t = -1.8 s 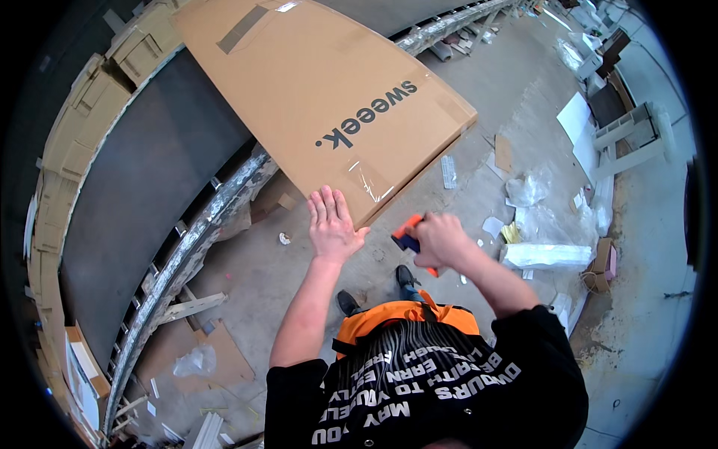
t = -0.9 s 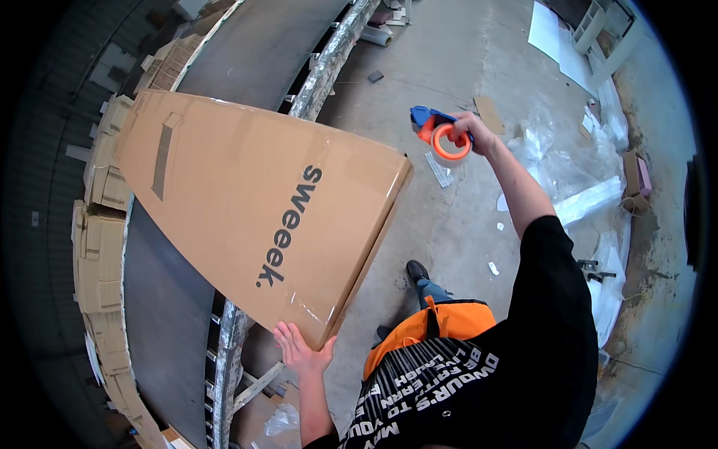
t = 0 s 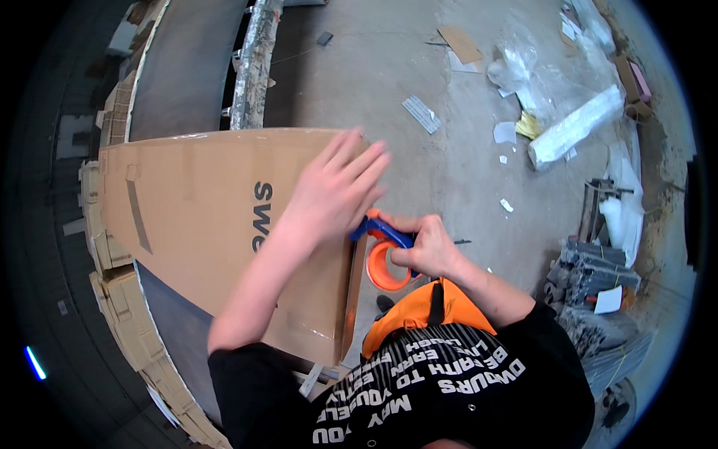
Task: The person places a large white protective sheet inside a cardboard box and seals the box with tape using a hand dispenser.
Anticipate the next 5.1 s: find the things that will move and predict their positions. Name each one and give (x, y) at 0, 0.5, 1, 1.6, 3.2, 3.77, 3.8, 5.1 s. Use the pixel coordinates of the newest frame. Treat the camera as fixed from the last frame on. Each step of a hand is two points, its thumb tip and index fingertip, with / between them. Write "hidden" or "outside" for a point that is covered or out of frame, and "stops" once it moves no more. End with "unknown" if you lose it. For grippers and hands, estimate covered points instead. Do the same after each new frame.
closed sweeek cardboard box: (224, 224) (232, 219) (220, 217) (226, 213) (209, 166) (185, 165) (187, 162) (217, 165)
orange and blue tape dispenser: (385, 249) (360, 348) (300, 322) (352, 333) (492, 167) (337, 58) (340, 65) (477, 88)
left hand: (377, 190)/(385, 157) (358, 282)/(357, 263) (340, 319)/(352, 304) (341, 326)/(352, 294) (383, 122)/(367, 105) (394, 84)/(334, 55) (393, 80)/(334, 53) (383, 93)/(367, 91)
right hand: (396, 253)/(384, 221) (369, 359)/(365, 329) (308, 338)/(305, 321) (357, 341)/(352, 318) (498, 173)/(496, 147) (348, 57)/(339, 61) (345, 57)/(338, 62) (484, 88)/(471, 71)

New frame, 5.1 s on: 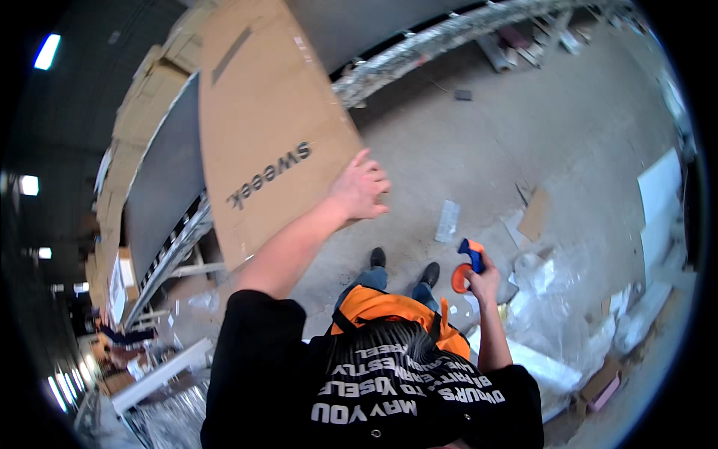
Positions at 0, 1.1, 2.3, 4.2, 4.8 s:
closed sweeek cardboard box: (267, 123) (261, 107) stops
orange and blue tape dispenser: (468, 266) (335, 312) (100, 258) (121, 272) (108, 294)
large white foam sheet: hidden hidden hidden (144, 386) (128, 377)
large white foam sheet: hidden hidden hidden (148, 390) (129, 378)
left hand: (388, 207)/(384, 193) (312, 371)/(317, 376) (297, 359)/(304, 359) (151, 367)/(157, 376) (147, 371)/(150, 373)
right hand: (469, 273)/(483, 252) (365, 300)/(361, 276) (106, 248)/(101, 234) (129, 264)/(125, 258) (131, 286)/(125, 283)

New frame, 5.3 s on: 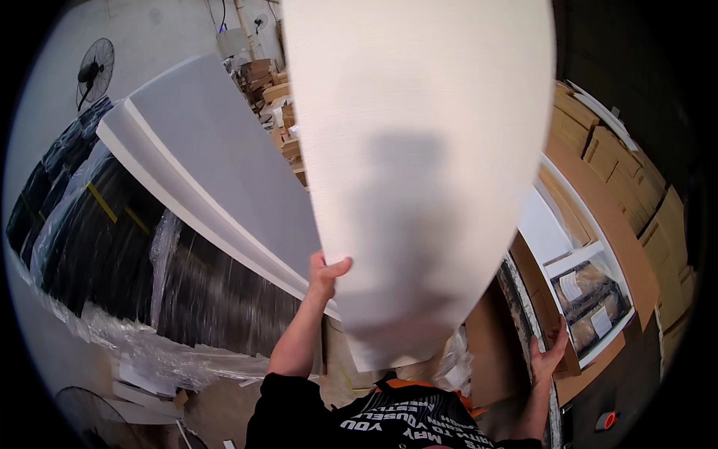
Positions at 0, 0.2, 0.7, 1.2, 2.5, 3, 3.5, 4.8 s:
large white foam sheet: (415, 168) (471, 180) (528, 184) (550, 189) hidden hidden (617, 232) (589, 259)
large white foam sheet: (415, 174) (471, 186) (522, 187) (544, 190) (555, 221) (462, 150) (362, 160) (428, 195)
left hand: (349, 260)/(350, 248) (368, 268)/(375, 247) (346, 190)/(385, 175) (374, 256)/(403, 243) (477, 147)/(484, 162) (359, 92)/(361, 108) (233, 130)/(238, 133) (291, 171)/(286, 190)
right hand: (537, 339)/(565, 317) (525, 341)/(563, 310) (549, 361)/(560, 339) (579, 359)/(609, 315) unknown

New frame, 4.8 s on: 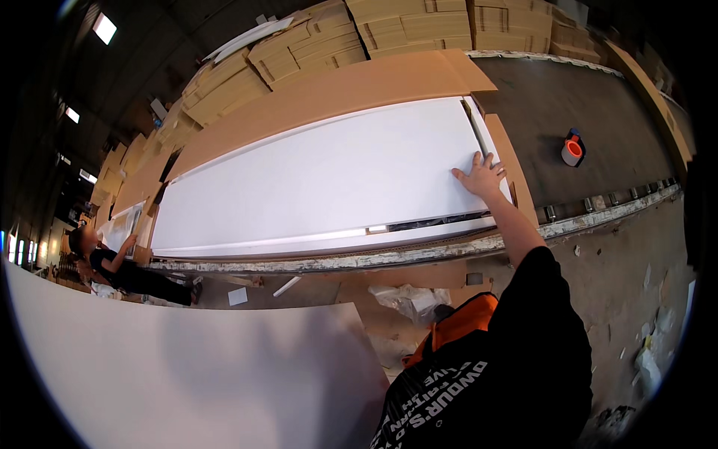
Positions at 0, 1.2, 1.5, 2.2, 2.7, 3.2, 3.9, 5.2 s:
large white foam sheet: (325, 174) (269, 243) stops
large white foam sheet: (202, 376) (165, 430) (217, 230) (177, 346) outside outside outside (331, 365)
left hand: outside outside (315, 441)/(306, 442) outside outside outside (283, 445)/(298, 448) outside
right hand: (454, 172)/(481, 154) (342, 241)/(327, 203) (280, 227)/(261, 188) (256, 326)/(241, 300) (350, 313)/(335, 287) (414, 303)/(410, 290) (404, 323)/(401, 313) (390, 338)/(384, 313)

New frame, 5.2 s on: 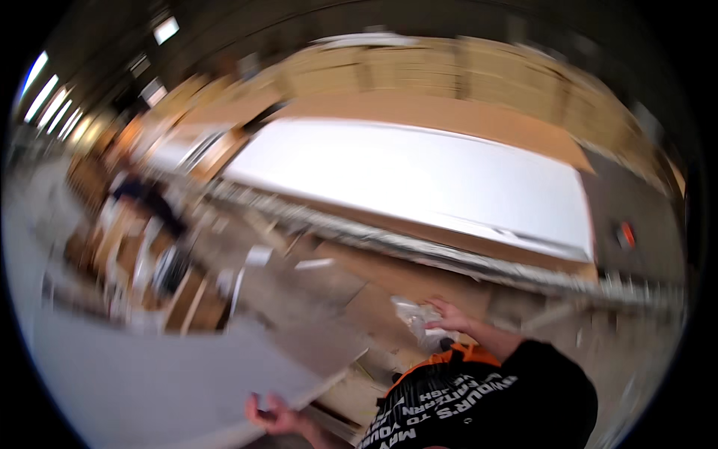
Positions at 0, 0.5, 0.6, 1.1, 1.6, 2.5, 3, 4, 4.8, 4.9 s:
orange and blue tape dispenser: (625, 235) (625, 235) (625, 235) (625, 235) (616, 240) (626, 257) stops
large white foam sheet: (415, 180) (415, 180) (415, 180) (415, 180) (415, 180) (472, 175) (428, 168) (331, 153) (339, 154) (340, 153)
open cardboard box with furniture parts: (415, 174) (415, 174) (415, 174) (415, 174) (415, 174) (415, 174) (415, 174) (324, 139) (312, 123) (488, 213)
left hand: (267, 396)/(252, 399) (286, 304)/(303, 322) (329, 290)/(344, 306) (439, 282)/(431, 293) (478, 268)/(472, 268) (438, 211)/(426, 191) (370, 197)/(341, 193) (258, 194)/(257, 192) (260, 180)/(254, 179) (261, 177)/(255, 173)
right hand: (424, 324)/(425, 302) (563, 291)/(551, 292) (584, 289)/(576, 288) (614, 255)/(629, 249) (611, 252)/(612, 249) (558, 193)/(570, 187) (551, 201)/(558, 190) (452, 196)/(458, 181) (390, 199)/(395, 179) (390, 200)/(395, 180)

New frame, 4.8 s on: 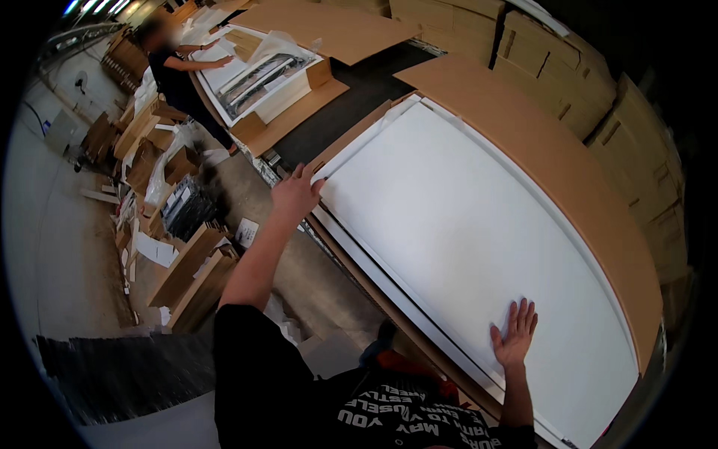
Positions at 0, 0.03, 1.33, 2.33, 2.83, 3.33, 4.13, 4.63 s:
large white foam sheet: (477, 247) (481, 249) (500, 258) (575, 366) (586, 367) (583, 366) (540, 311) (547, 319)
open cardboard box with furniture parts: (488, 236) (554, 305) stops
left hand: (324, 193)/(313, 180) (327, 191)/(317, 175) (446, 153)/(436, 123) (509, 342)/(529, 314) (511, 377)/(531, 352) (515, 380)/(535, 357) (540, 396)/(552, 372) (506, 408)/(522, 378)
right hand: (495, 326)/(517, 302) (495, 327)/(516, 302) (525, 303)/(548, 286) (575, 395)/(594, 385) (612, 394)/(616, 397) (613, 393)/(620, 395) (583, 397)/(597, 390) (538, 437)/(561, 423)

